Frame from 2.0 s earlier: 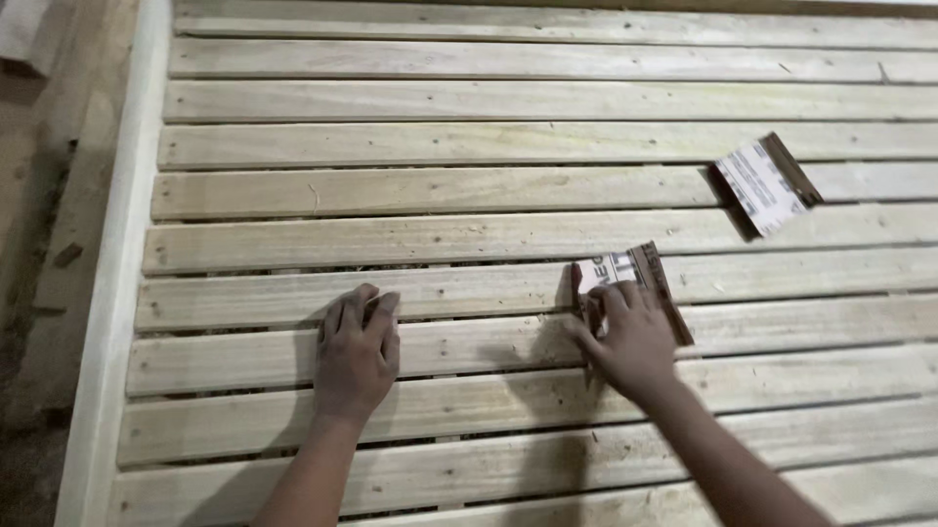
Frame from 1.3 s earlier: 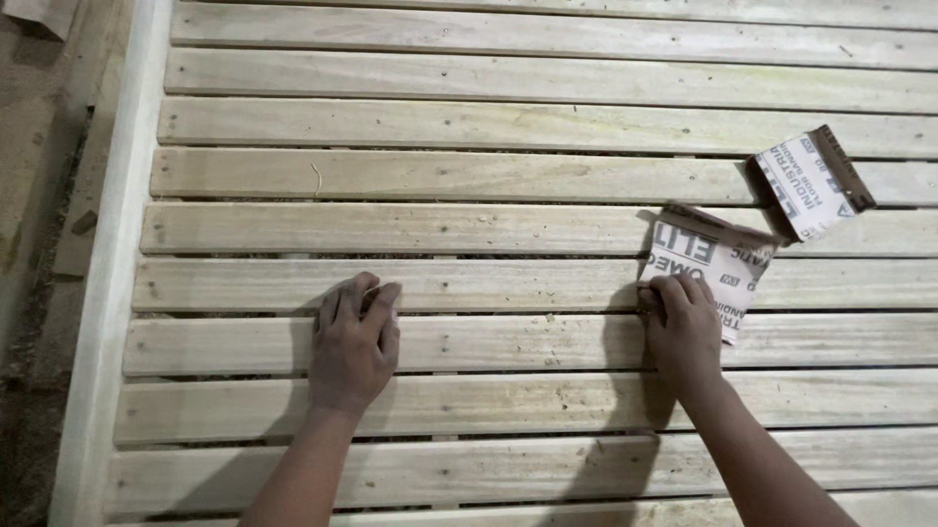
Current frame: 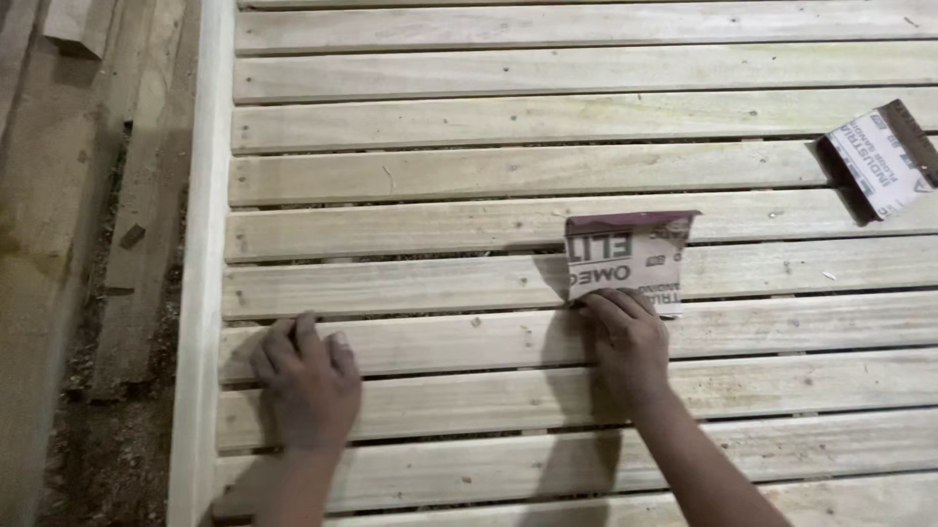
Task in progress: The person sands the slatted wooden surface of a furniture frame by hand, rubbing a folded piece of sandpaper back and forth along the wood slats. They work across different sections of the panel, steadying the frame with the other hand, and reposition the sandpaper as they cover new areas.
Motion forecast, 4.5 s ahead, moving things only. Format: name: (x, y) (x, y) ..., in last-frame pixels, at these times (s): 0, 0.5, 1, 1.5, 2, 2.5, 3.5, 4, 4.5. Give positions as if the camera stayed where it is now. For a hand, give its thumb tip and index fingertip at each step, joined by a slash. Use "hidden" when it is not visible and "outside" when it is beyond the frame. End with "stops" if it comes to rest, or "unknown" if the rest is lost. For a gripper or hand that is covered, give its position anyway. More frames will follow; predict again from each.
large folded printed sandpaper sheet: (627, 265) (569, 264) (510, 267) (386, 269) (824, 250) (589, 257) (727, 253) (857, 269) (815, 267)
small folded printed sandpaper sheet: (884, 160) (884, 160) (884, 160) (884, 160) (884, 160) (884, 160) (884, 160) (856, 150) (625, 8)
left hand: (339, 334)/(312, 313) (348, 340)/(320, 317) (349, 337)/(327, 321) (346, 335)/(327, 325) (391, 337)/(345, 326) (529, 318)/(492, 307) (512, 335)/(489, 320) (793, 176)/(762, 199) (596, 191)/(568, 183)
right hand: (594, 313)/(589, 297) (530, 327)/(523, 304) (496, 327)/(482, 308) (361, 330)/(356, 317) (769, 293)/(766, 277) (564, 313)/(556, 297) (692, 305)/(688, 291) (807, 321)/(805, 299) (771, 316)/(772, 299)

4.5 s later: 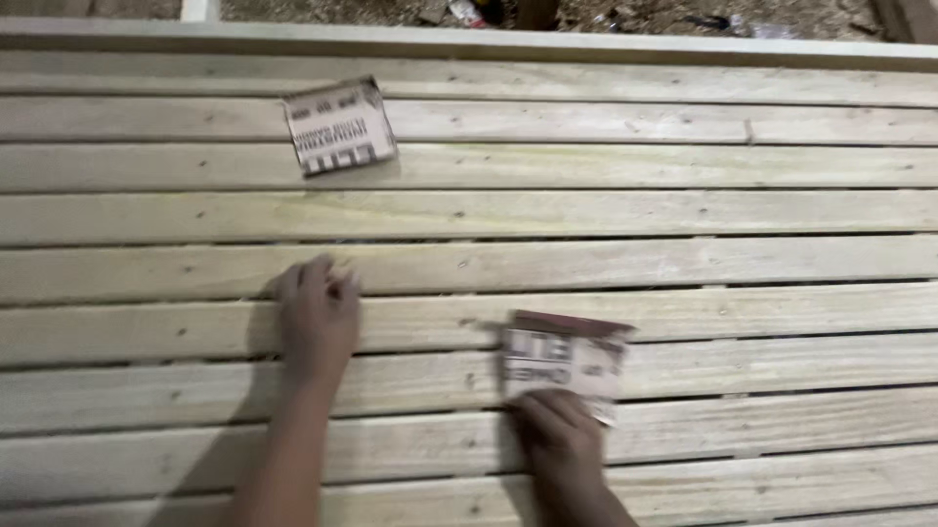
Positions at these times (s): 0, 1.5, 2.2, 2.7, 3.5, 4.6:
large folded printed sandpaper sheet: (564, 366) (426, 351) (595, 346) (480, 335) (487, 339) (581, 336)
left hand: (355, 280)/(333, 270) (222, 444)/(194, 424) (194, 432)/(157, 418) (384, 412)/(342, 390) (431, 403)/(388, 392) (437, 413)/(394, 400)
right hand: (521, 417)/(519, 399) (381, 402)/(375, 395) (562, 390)/(538, 373) (447, 389)/(440, 377) (462, 403)/(462, 391) (570, 402)/(561, 389)

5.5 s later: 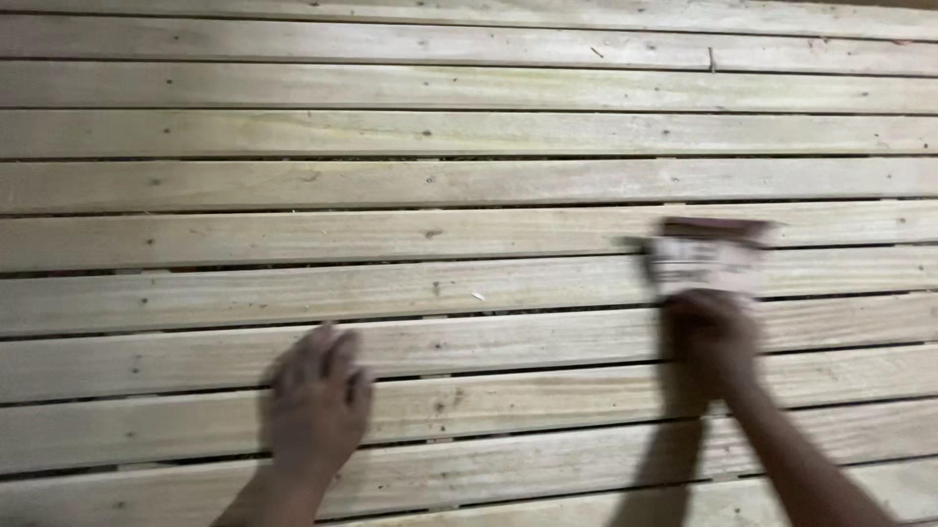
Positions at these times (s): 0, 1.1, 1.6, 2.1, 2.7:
large folded printed sandpaper sheet: (708, 266) (463, 278) (451, 274) (161, 283) (306, 278)
left hand: (380, 369)/(357, 328) (378, 377)/(357, 346) (102, 381)/(60, 371) (142, 385)/(101, 361) (138, 372)/(112, 361)
right hand: (679, 307)/(672, 301) (436, 331)/(424, 313) (411, 325)/(405, 310) (126, 351)/(110, 331) (296, 334)/(279, 317)

